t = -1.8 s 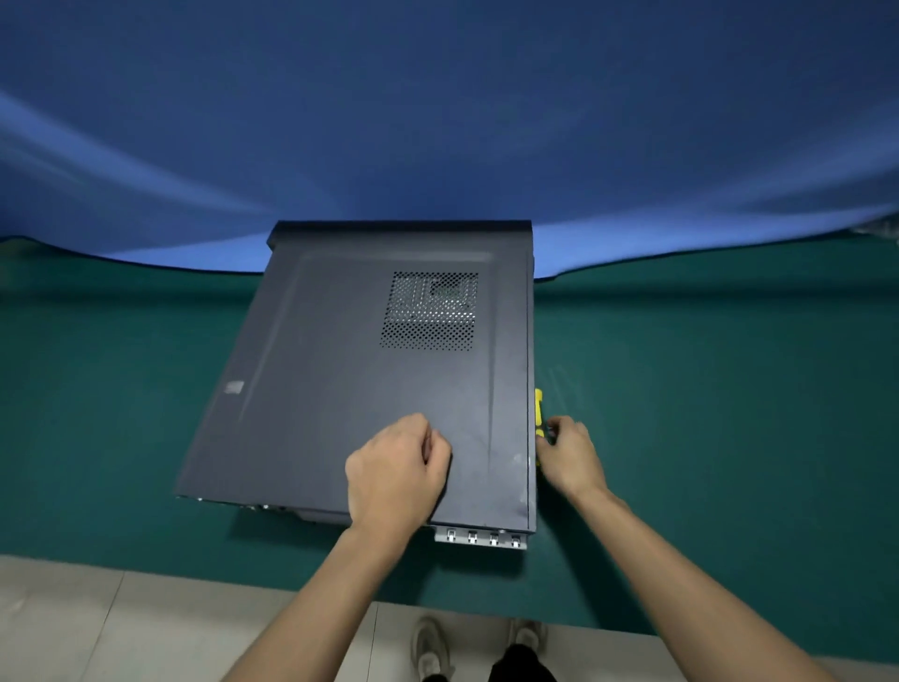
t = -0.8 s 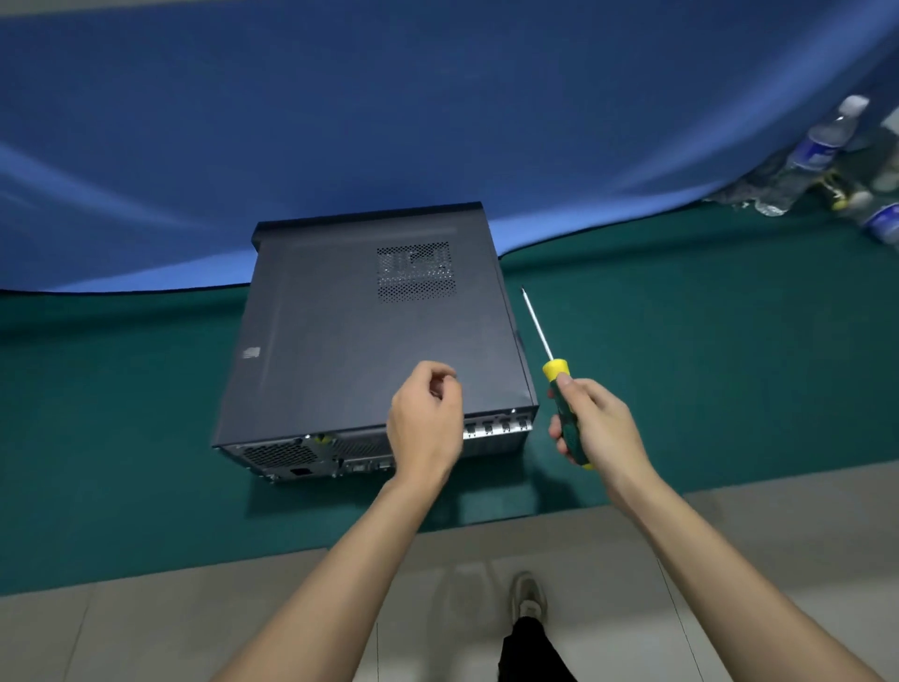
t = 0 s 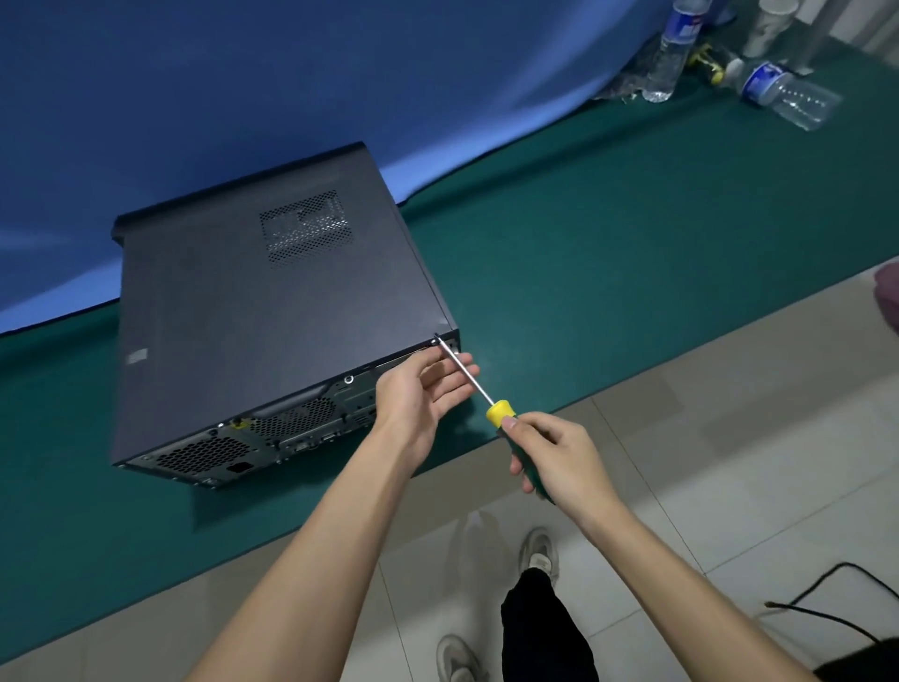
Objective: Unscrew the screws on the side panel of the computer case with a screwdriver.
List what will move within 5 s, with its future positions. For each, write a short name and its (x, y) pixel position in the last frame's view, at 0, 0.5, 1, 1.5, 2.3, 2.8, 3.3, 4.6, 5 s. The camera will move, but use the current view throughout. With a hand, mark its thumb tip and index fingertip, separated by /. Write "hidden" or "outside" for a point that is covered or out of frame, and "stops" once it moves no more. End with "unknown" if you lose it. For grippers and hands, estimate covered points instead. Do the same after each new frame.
green and yellow screwdriver: (500, 413) (501, 426) (493, 428) (485, 426) (469, 434) (468, 437) (464, 439) (484, 431) (499, 432)
left hand: (441, 354)/(456, 353) (451, 350)/(458, 353) (451, 349)/(456, 351) (448, 350)/(459, 356) (445, 368)/(464, 376) (458, 373)/(465, 379) (450, 368)/(456, 380) (447, 343)/(450, 350) (444, 347)/(448, 351)
right hand: (503, 414)/(496, 439) (504, 425)/(494, 447) (498, 424)/(479, 458) (485, 420)/(494, 474) (464, 433)/(451, 461) (460, 439)/(462, 462) (453, 442)/(455, 463) (461, 436)/(479, 446) (490, 446)/(498, 444)

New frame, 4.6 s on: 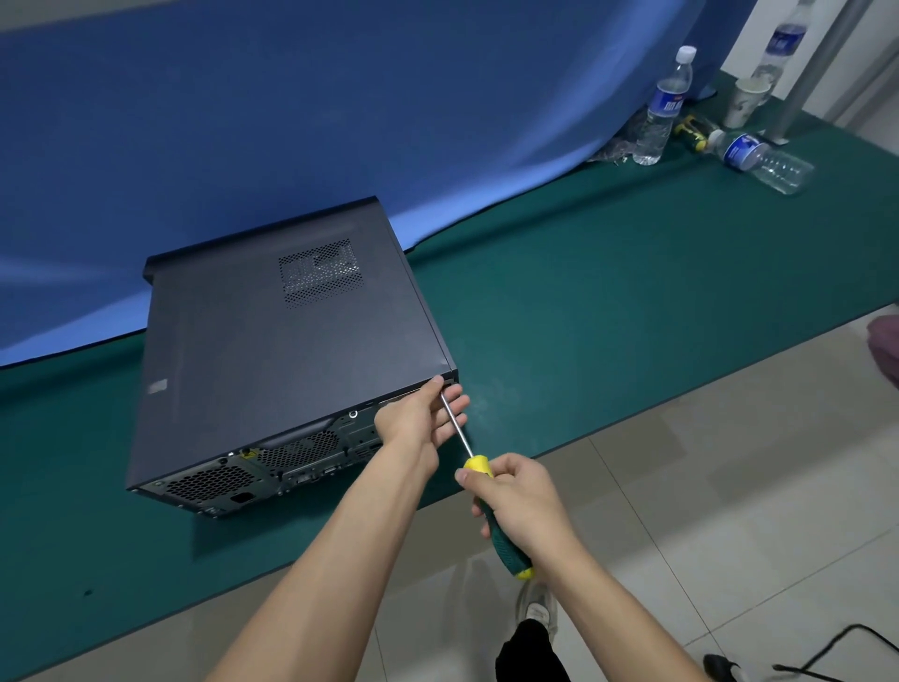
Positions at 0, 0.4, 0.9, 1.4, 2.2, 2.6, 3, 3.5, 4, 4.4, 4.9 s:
green and yellow screwdriver: (478, 467) (492, 469) (485, 362) (394, 266) (448, 264) (433, 289) (446, 265) (383, 242) (249, 434) (278, 532) (285, 544)
small silver screw: hidden hidden hidden (367, 285) hidden hidden (420, 287) hidden hidden hidden hidden
left hand: (445, 382)/(448, 389) (443, 385)/(446, 389) (398, 345)/(406, 354) (346, 281)/(344, 287) (335, 276)/(333, 280) (341, 287)/(335, 274) (335, 275)/(333, 279) (292, 305)/(306, 300) (184, 473)/(202, 452) (238, 513)/(255, 482) (245, 467)/(254, 459)
right hand: (456, 470)/(473, 481) (483, 482)/(491, 480) (443, 367)/(454, 386) (346, 279)/(356, 300) (433, 269)/(438, 278) (423, 294)/(432, 301) (437, 272)/(439, 278) (377, 238)/(373, 258) (241, 428)/(237, 449) (269, 523)/(270, 554) (279, 534)/(273, 563)

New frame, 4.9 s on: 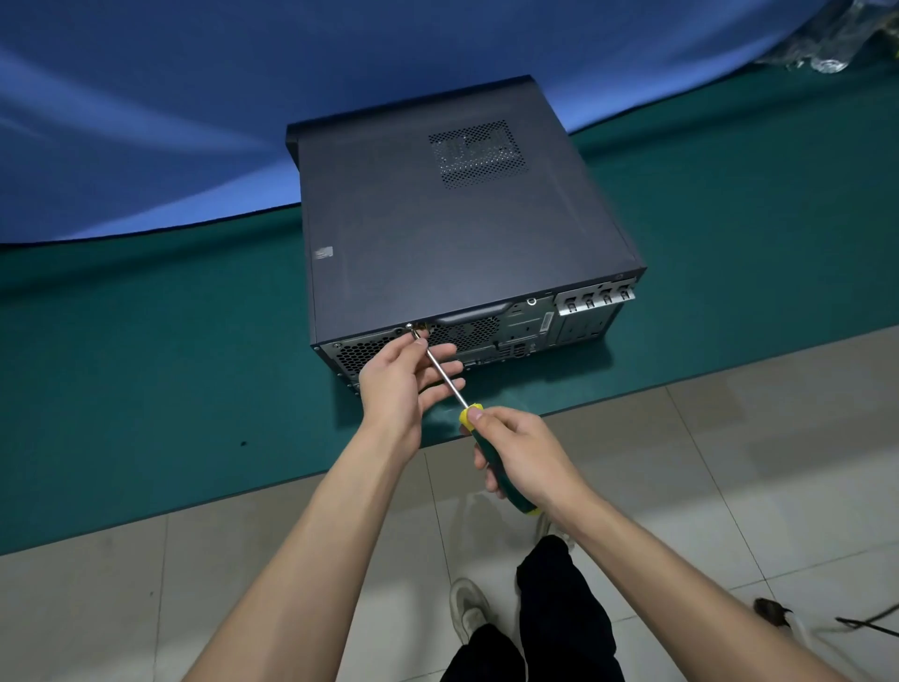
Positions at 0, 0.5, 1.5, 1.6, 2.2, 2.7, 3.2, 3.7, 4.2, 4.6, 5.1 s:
green and yellow screwdriver: (472, 416) (462, 421) (429, 427) (431, 421) (440, 421) (427, 427) (433, 426) (429, 427) (430, 430) (440, 428) (456, 422)
left hand: (423, 340)/(430, 334) (424, 337)/(426, 333) (423, 349)/(442, 362) (428, 349)/(438, 365) (425, 352)/(439, 368) (426, 353)/(438, 373) (422, 357)/(436, 372) (420, 355)/(441, 366) (420, 351)/(439, 367) (420, 348)/(437, 355) (421, 330)/(425, 334)
right hand: (468, 406)/(459, 433) (461, 405)/(444, 440) (423, 408)/(411, 431) (408, 415)/(422, 426) (417, 415)/(408, 448) (411, 419)/(391, 459) (413, 421)/(405, 447) (406, 435)/(393, 455) (416, 427)/(408, 449) (420, 420)/(413, 443) (427, 425)/(450, 430)

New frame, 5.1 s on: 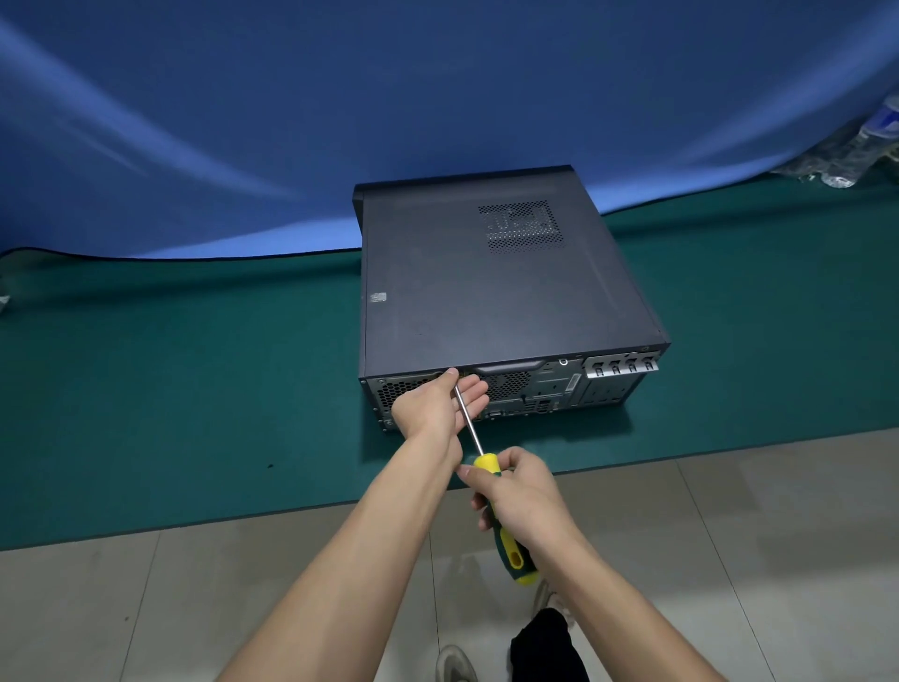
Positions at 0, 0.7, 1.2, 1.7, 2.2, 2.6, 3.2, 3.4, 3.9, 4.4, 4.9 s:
green and yellow screwdriver: (486, 465) (543, 400) (638, 257) (687, 228) (639, 276) (606, 273) (639, 240) (658, 221) (558, 298) (450, 427) (435, 468)
small silver screw: (457, 368) (467, 358) (592, 246) (655, 227) (631, 242) (616, 251) (599, 262) (599, 262) hidden hidden hidden
left hand: (460, 376)/(464, 380) (464, 354)/(471, 359) (586, 251)/(586, 261) (641, 222)/(632, 232) (573, 244)/(577, 238) (577, 231)/(574, 240) (572, 237)/(573, 240) (572, 232)/(572, 243) (505, 274)/(535, 264) (406, 370)/(426, 379) (402, 412)/(398, 396)
right hand: (459, 466)/(480, 472) (507, 401)/(527, 415) (589, 246)/(593, 264) (650, 231)/(664, 235) (622, 275)/(620, 280) (599, 270)/(594, 278) (615, 228)/(621, 245) (636, 217)/(646, 227) (535, 293)/(524, 304) (424, 423)/(431, 448) (419, 459)/(422, 496)

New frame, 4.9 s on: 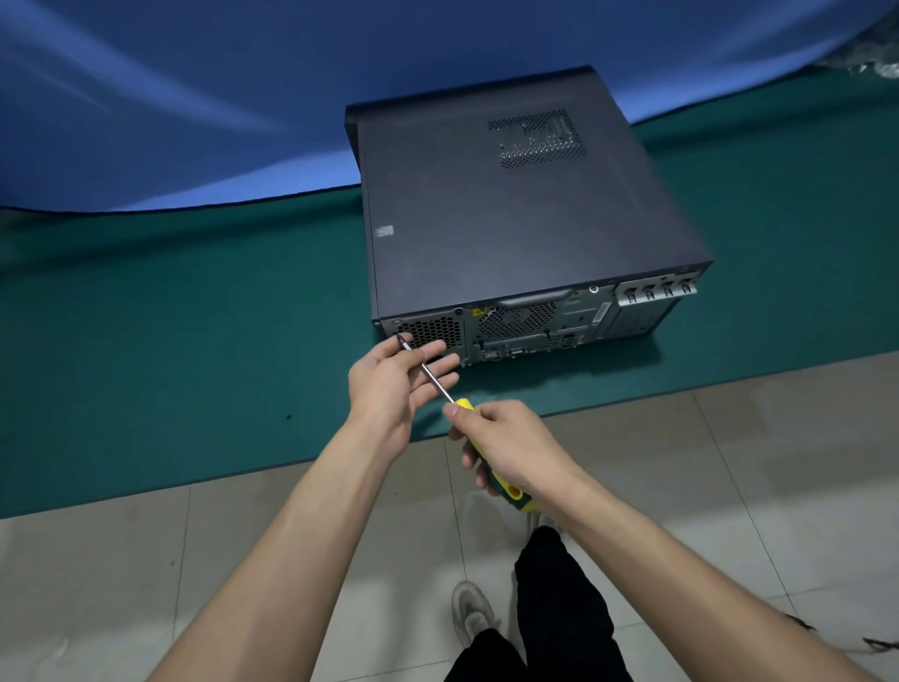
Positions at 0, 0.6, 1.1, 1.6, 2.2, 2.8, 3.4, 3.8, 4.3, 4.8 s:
green and yellow screwdriver: (462, 409) (442, 410) (439, 412) (420, 418) (418, 419) (420, 420) (407, 422) (412, 420) (398, 425) (397, 424)
left hand: (421, 355)/(416, 338) (410, 333)/(412, 329) (412, 336)/(409, 329) (410, 335)/(405, 331) (414, 349)/(421, 364) (416, 343)/(434, 356) (413, 341)/(424, 366) (413, 342)/(425, 364) (409, 349)/(414, 374) (408, 349)/(411, 370)
right hand: (444, 401)/(450, 438) (430, 395)/(424, 437) (431, 397)/(419, 438) (420, 399)/(397, 437) (418, 417)/(395, 446) (410, 419)/(394, 452) (392, 429)/(387, 452) (401, 416)/(375, 452) (391, 417)/(368, 444) (388, 403)/(363, 443)

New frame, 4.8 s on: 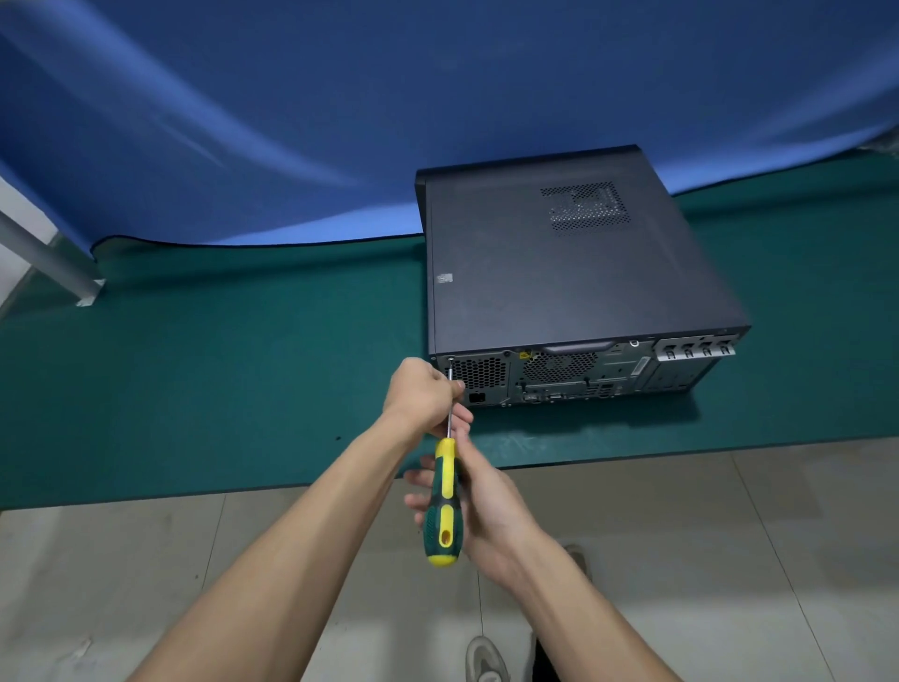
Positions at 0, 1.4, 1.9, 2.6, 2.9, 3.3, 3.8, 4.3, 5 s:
green and yellow screwdriver: (447, 450) (448, 453) (450, 451) (448, 453) (444, 454) (446, 453) (452, 454) (460, 457) (620, 342)
left hand: (459, 383)/(460, 403) (460, 384)/(462, 405) (458, 380)/(462, 399) (458, 376)/(471, 398) (458, 376)/(475, 397) (455, 371)/(474, 394) (454, 368)/(467, 375) (455, 363)/(460, 368) (553, 328)/(548, 344)
right hand: (441, 429)/(415, 464) (438, 439)/(416, 470) (445, 434)/(409, 469) (426, 454)/(424, 477) (441, 448)/(417, 473) (441, 439)/(420, 464) (435, 451)/(429, 468) (444, 459)/(455, 468) (564, 323)/(569, 352)

